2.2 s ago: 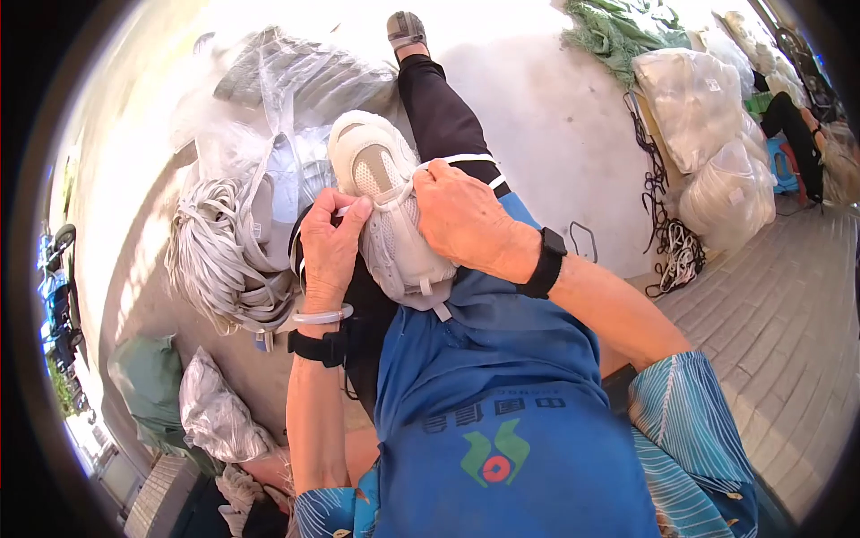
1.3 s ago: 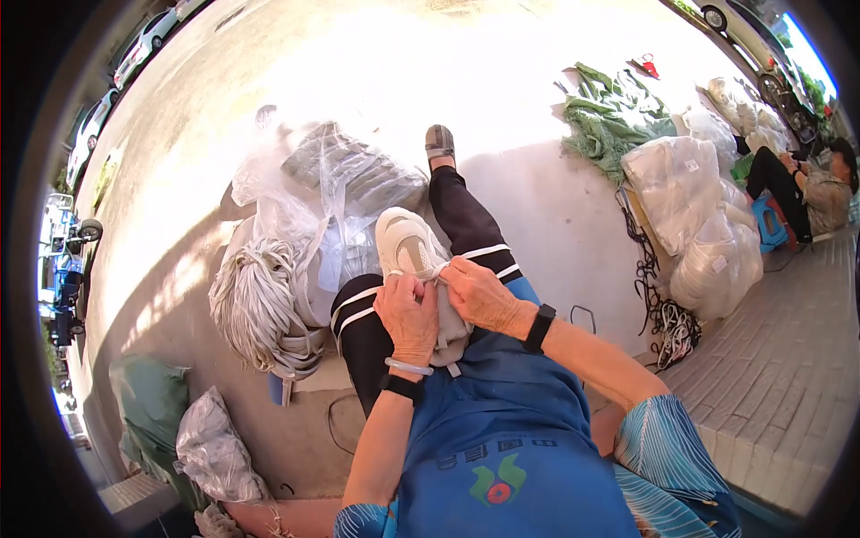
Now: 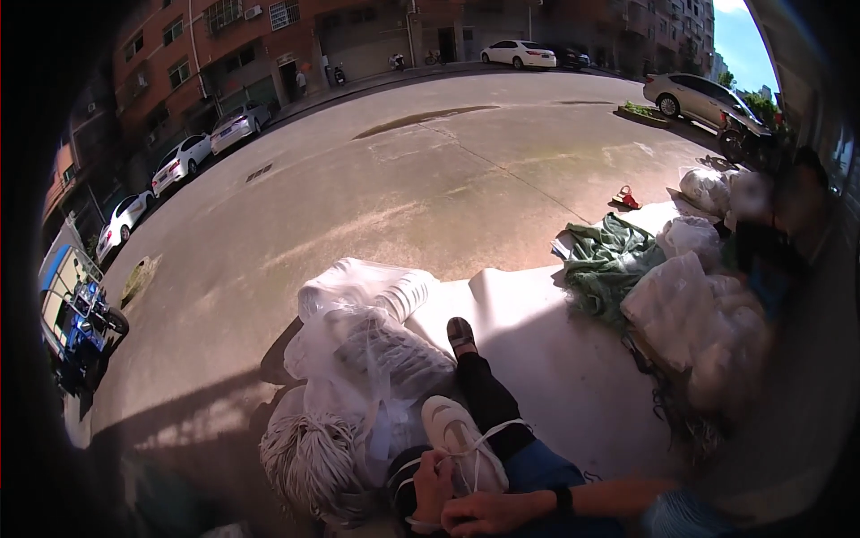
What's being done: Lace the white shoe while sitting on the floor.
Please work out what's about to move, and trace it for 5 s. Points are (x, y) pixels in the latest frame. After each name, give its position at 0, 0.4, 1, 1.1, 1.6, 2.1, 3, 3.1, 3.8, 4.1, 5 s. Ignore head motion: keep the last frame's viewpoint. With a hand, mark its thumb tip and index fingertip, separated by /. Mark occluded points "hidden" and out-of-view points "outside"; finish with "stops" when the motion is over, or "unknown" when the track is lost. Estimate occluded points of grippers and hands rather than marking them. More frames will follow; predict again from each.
white shoelace: (477, 445) (468, 441) (467, 445) (468, 445) (464, 443) (464, 445) (451, 443) (450, 444) (457, 443) (459, 445) (479, 434)
left hand: (446, 458)/(443, 456) (445, 448)/(442, 447) (447, 446)/(441, 443) (448, 447)/(443, 444) (450, 443)/(444, 442) (460, 466)/(447, 437) (440, 457)/(442, 440) (440, 457)/(441, 441) (446, 462)/(442, 450) (478, 487)/(447, 453) (479, 486)/(445, 449)
right hand: (459, 531)/(456, 526) (471, 463)/(474, 458) (465, 446)/(471, 443) (465, 445)/(471, 442) (463, 446)/(470, 444) (462, 448)/(469, 445) (455, 454)/(465, 451) (454, 455)/(465, 451) (459, 458)/(472, 460) (486, 455)/(492, 455) (780, 328)/(779, 349)

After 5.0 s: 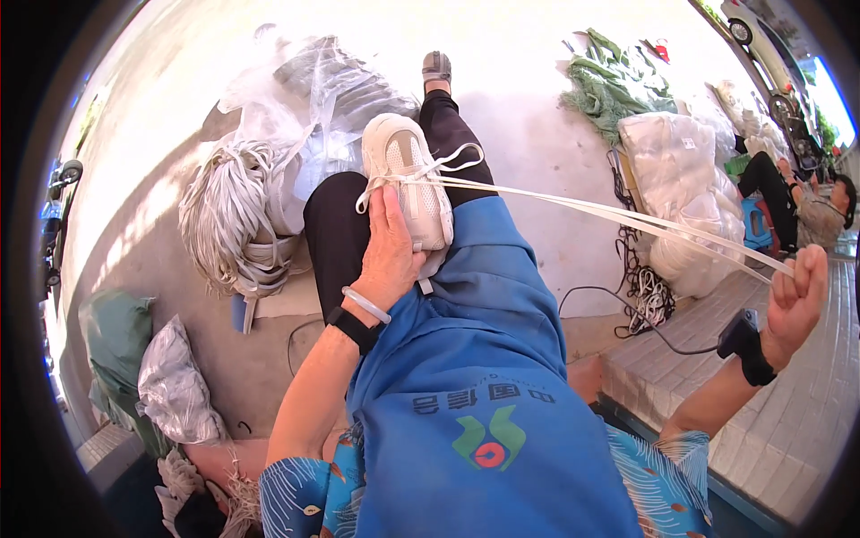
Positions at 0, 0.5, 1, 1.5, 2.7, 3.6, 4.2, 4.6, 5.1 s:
white shoelace: (433, 179) (418, 183) (408, 186) (409, 189) (417, 208) (400, 220) (388, 260) (378, 283) (392, 275)
left hand: (416, 251)/(385, 188) (373, 200)/(360, 183) (371, 182)/(378, 190) (376, 175)/(384, 197) (416, 215)/(431, 230) (211, 188)/(216, 181) (172, 220)/(173, 247) (143, 247)/(161, 333) (345, 446)/(349, 472)
right hand: (810, 255)/(801, 275) (508, 197)/(511, 199) (420, 210)/(425, 202) (442, 268)/(447, 264) (409, 347)/(429, 338) (612, 192)/(601, 188) (553, 194)/(535, 192) (520, 199)/(500, 203) (469, 236)/(469, 226)

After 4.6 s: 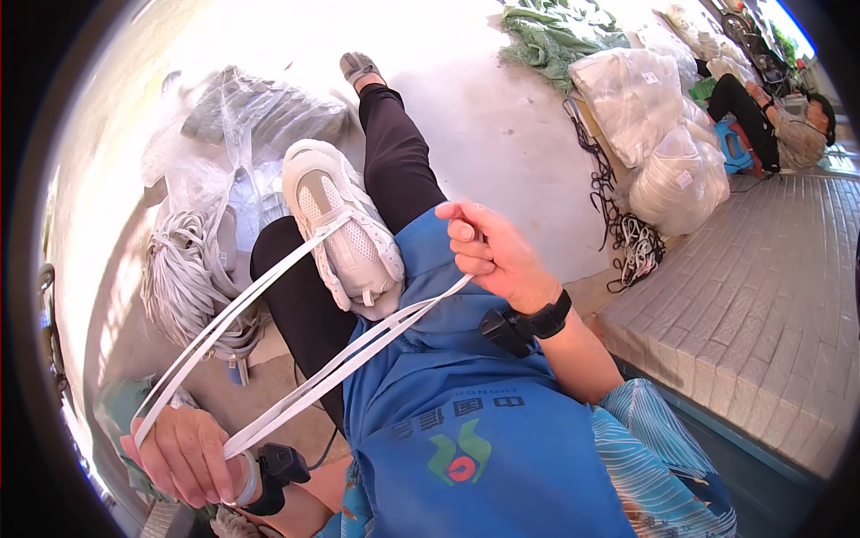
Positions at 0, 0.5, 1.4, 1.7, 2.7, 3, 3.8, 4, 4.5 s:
white shoelace: (322, 377) (329, 376) (353, 258) (361, 349) (349, 228) (348, 225) (342, 225) (339, 235) (342, 233)
left hand: (118, 417)/(168, 484) outside (354, 269)/(369, 287) (266, 305)/(285, 325) (174, 520)/(166, 506) (234, 329)/(236, 309) (286, 270)/(282, 253) (304, 287)/(307, 272) (321, 295)/(334, 293)
right hand: (468, 200)/(444, 213) (415, 268)/(415, 249) (365, 322)/(361, 310) (418, 239)/(407, 249) (513, 163)/(523, 166) (402, 209)/(396, 200) (428, 258)/(418, 241) (435, 266)/(432, 262) (477, 272)/(470, 258)

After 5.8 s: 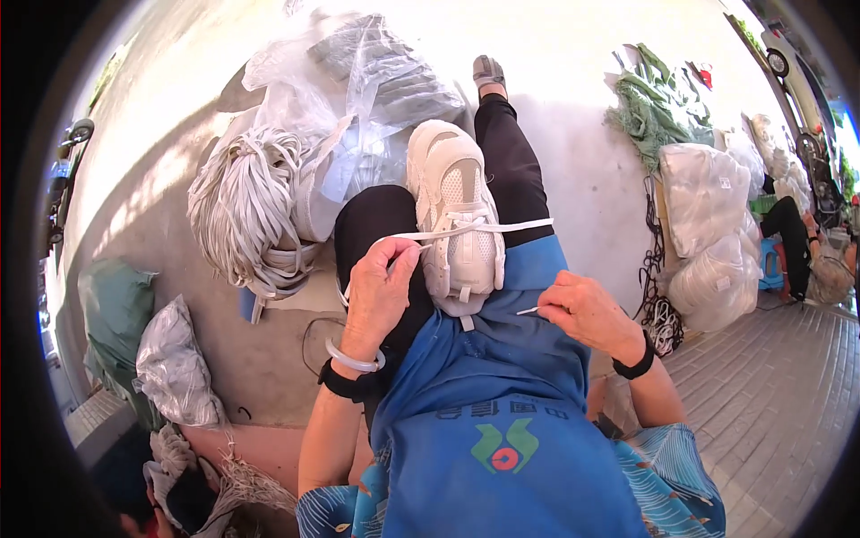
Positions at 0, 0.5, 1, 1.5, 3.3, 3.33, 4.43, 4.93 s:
white sneaker: (456, 218) (435, 217) (461, 215) (451, 215) (461, 193) (462, 193) (448, 211) (447, 211)
white shoelace: (460, 229) (438, 225) (463, 222) (456, 224) (481, 204) (482, 203) (453, 212) (449, 212)
left hand: (415, 249)/(415, 251) (409, 224)/(411, 224) (445, 222)/(449, 229) (419, 226)/(416, 233) (460, 202)/(454, 203) (461, 201)/(455, 201) (442, 250)/(430, 214) (409, 243)/(417, 208)
right hand: (544, 309)/(545, 307) (513, 313)/(514, 308) (528, 308)/(523, 304) (518, 261)/(521, 261) (512, 205)/(513, 199) (511, 205)/(512, 198) (484, 245)/(481, 237) (434, 241)/(441, 234)

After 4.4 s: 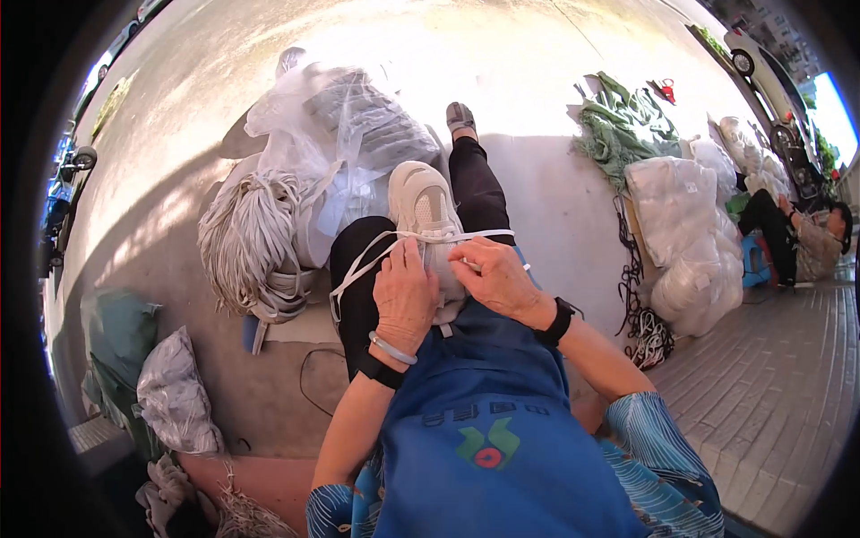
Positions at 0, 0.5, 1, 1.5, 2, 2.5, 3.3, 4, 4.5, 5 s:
left hand: (426, 271)/(414, 240) (398, 266)/(404, 237) (404, 270)/(408, 250) (410, 272)/(409, 251) (496, 366)/(493, 361) (442, 261)/(443, 259) (442, 256)/(445, 248) (441, 253)/(437, 248) (446, 254)/(442, 248) (453, 257)/(448, 250)
right hand: (458, 260)/(456, 255) (419, 263)/(424, 257) (427, 272)/(431, 270) (430, 276)/(435, 275) (487, 271)/(485, 279) (478, 259)/(472, 257) (464, 242)/(463, 242) (463, 251)/(466, 235) (463, 263)/(464, 251) (461, 267)/(462, 257)

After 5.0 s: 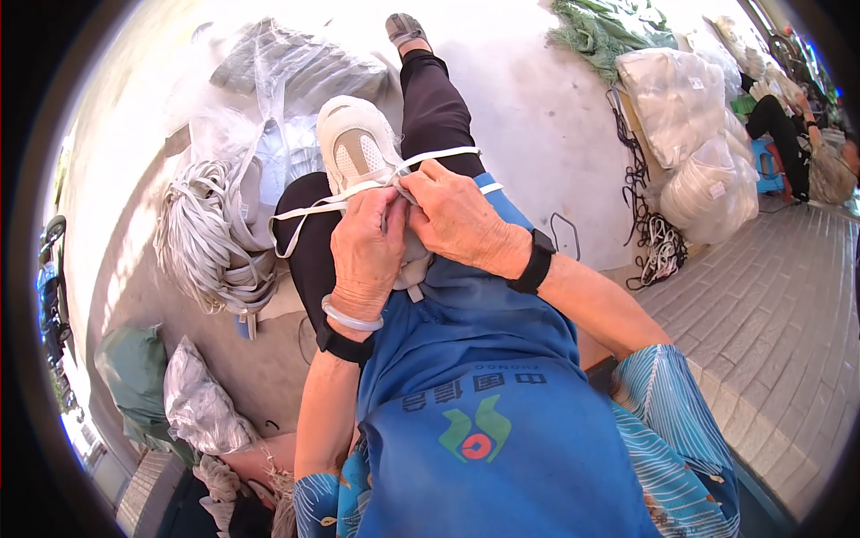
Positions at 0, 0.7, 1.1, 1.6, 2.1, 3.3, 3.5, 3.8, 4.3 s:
white sneaker: (371, 180) (362, 199) (362, 199) (362, 199) (366, 196) (368, 191) stops
white shoelace: (376, 183) (371, 209) (429, 266) (424, 269) (417, 250) (405, 237) (405, 237) (403, 236) (423, 234)
left hand: (400, 200)/(391, 192) (381, 404)/(402, 398) (401, 183)/(433, 189) (472, 338)/(472, 362) (360, 210)/(352, 203) (373, 211)/(357, 213) (350, 208)/(345, 202) (339, 203)/(345, 203) (352, 211)/(353, 204)
right hand: (413, 209)/(413, 196) (415, 305)/(424, 301) unknown

